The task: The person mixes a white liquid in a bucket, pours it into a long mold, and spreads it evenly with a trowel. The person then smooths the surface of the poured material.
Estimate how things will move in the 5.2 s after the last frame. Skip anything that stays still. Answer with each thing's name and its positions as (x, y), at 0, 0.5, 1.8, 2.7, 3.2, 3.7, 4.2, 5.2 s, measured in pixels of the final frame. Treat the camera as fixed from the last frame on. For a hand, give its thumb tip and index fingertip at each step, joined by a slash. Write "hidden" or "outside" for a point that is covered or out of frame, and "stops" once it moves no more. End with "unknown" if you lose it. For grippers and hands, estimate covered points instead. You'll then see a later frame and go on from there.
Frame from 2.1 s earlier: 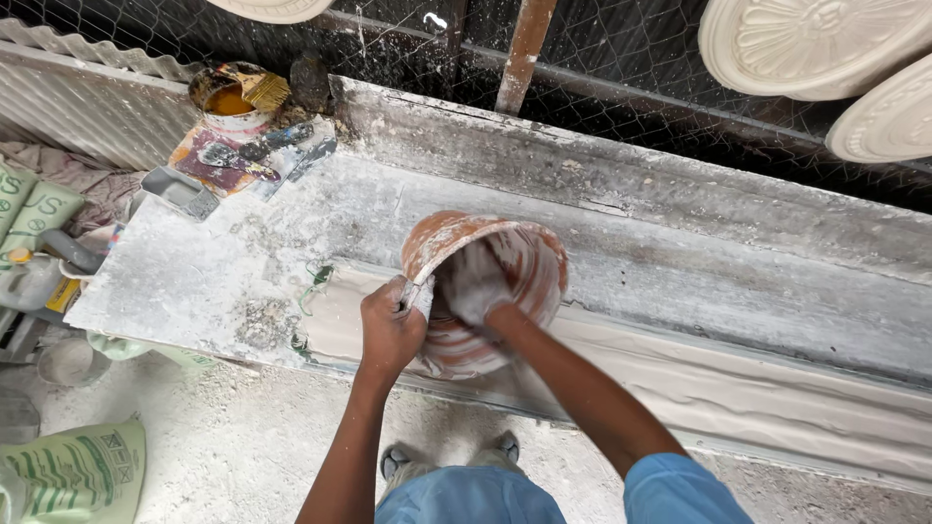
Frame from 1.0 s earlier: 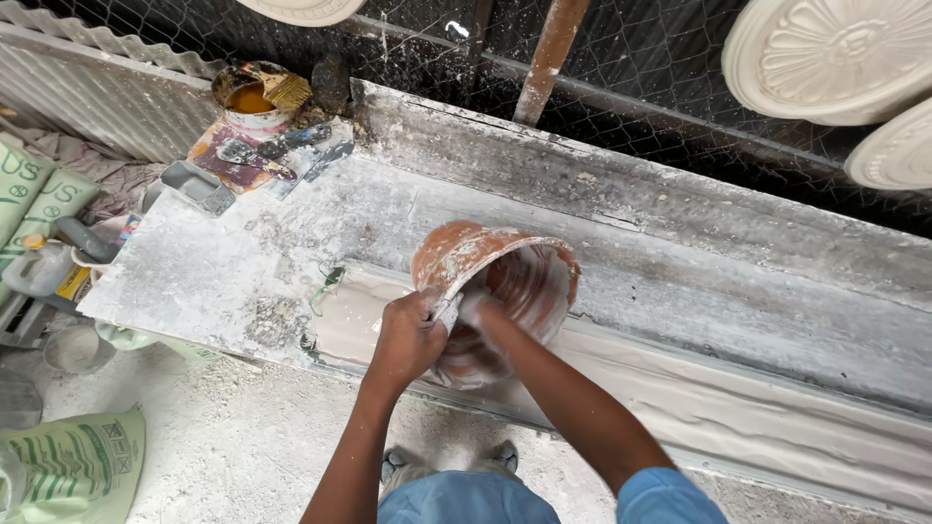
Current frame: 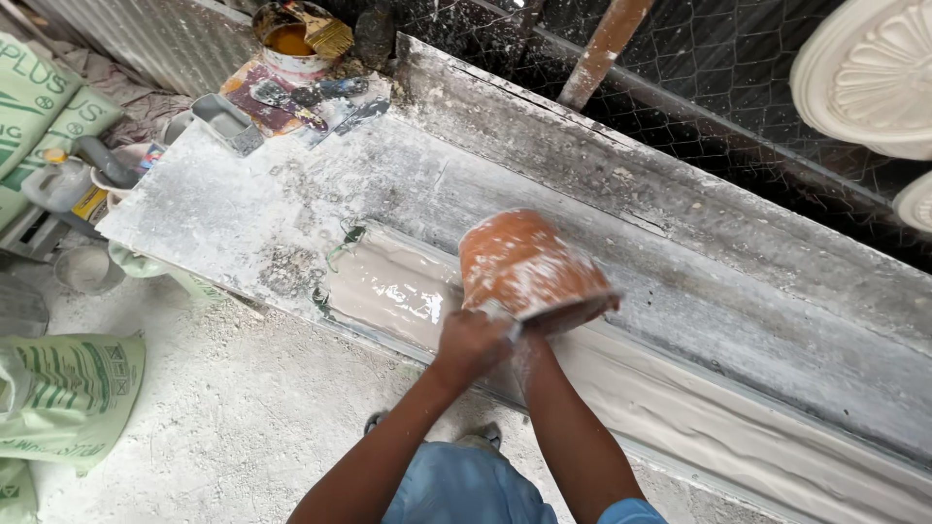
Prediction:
orange plastic bucket: (533, 274) (342, 253) (428, 242) (293, 236) (130, 199) (121, 189) stops
maroon flat scraper plate: (269, 99) (269, 99) (269, 99) (269, 99) (269, 99) (269, 99) (258, 99) (250, 91)
left hand: (512, 333)/(506, 333) (292, 291)/(293, 310) (388, 278)/(386, 262) (236, 294)/(239, 305) (141, 260)/(126, 260) (291, 203)/(291, 201) (303, 133)/(292, 140) (286, 107)/(263, 127)
right hand: (498, 272)/(495, 274) (545, 297)/(541, 310) (461, 270)/(473, 219) (502, 280)/(498, 300) (491, 275)/(475, 296) (453, 252)/(435, 263) (515, 282)/(499, 284) (486, 287)/(475, 288)

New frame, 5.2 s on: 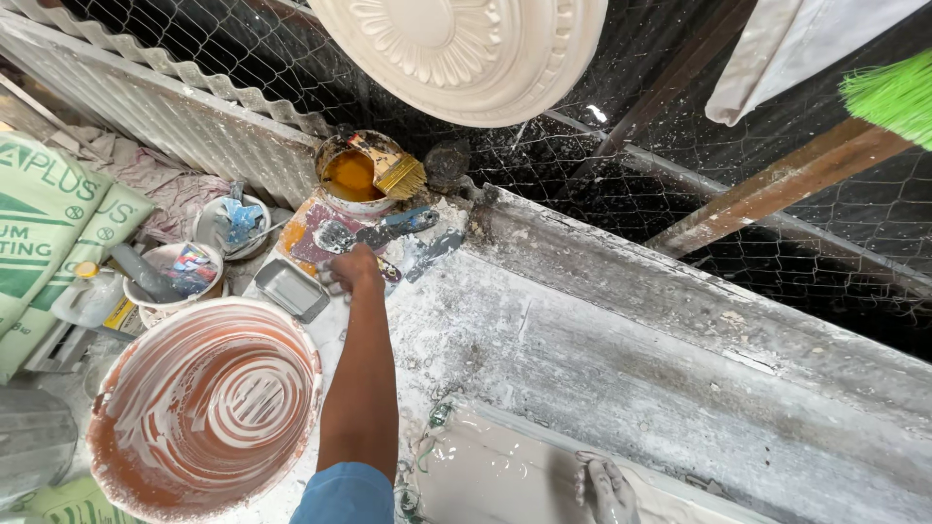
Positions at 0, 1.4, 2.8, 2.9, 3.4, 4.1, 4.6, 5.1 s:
maroon flat scraper plate: (326, 242) (375, 462) (417, 513) (420, 522) (439, 522) outside outside outside
left hand: (359, 247)/(332, 265) (331, 478)/(336, 451) (426, 520)/(411, 483) (441, 522)/(422, 484) (447, 522)/(435, 486) outside/(425, 490) outside/(328, 521) outside
right hand: (590, 452)/(573, 448) (591, 480)/(575, 477) outside/(438, 509) outside/(441, 518) (461, 523)/(449, 496) outside/(443, 502) (431, 506)/(420, 507) (437, 467)/(431, 455)

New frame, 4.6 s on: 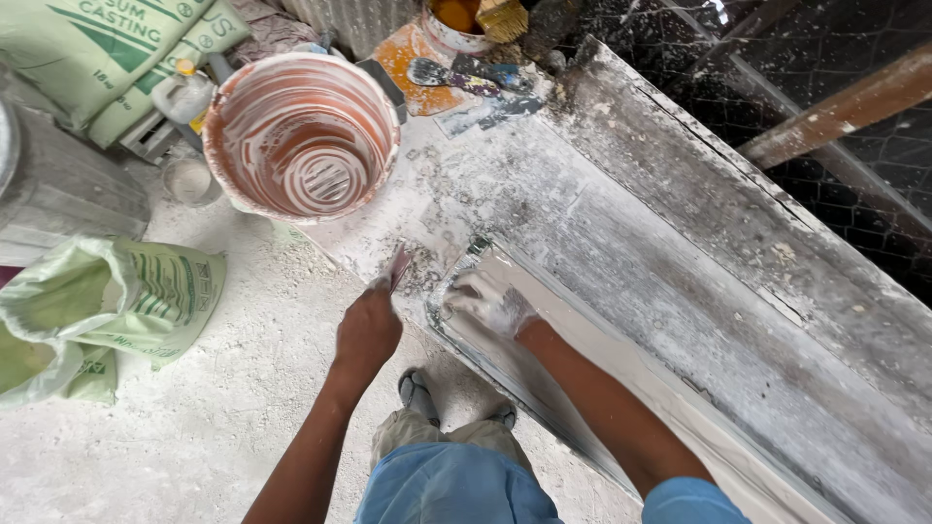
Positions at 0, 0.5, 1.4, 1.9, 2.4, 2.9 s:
maroon flat scraper plate: (398, 269) (445, 317) (507, 293) (521, 298) (484, 246) (468, 251)
left hand: (382, 304)/(384, 281) (427, 365)/(430, 343) (519, 318)/(507, 296) (532, 322)/(517, 293) (463, 284)/(469, 253) (448, 292)/(450, 264)
right hand: (465, 308)/(456, 305) (484, 268)/(481, 259) (481, 333)/(482, 312) (490, 312)/(491, 295) (471, 322)/(471, 307) (478, 326)/(473, 304)

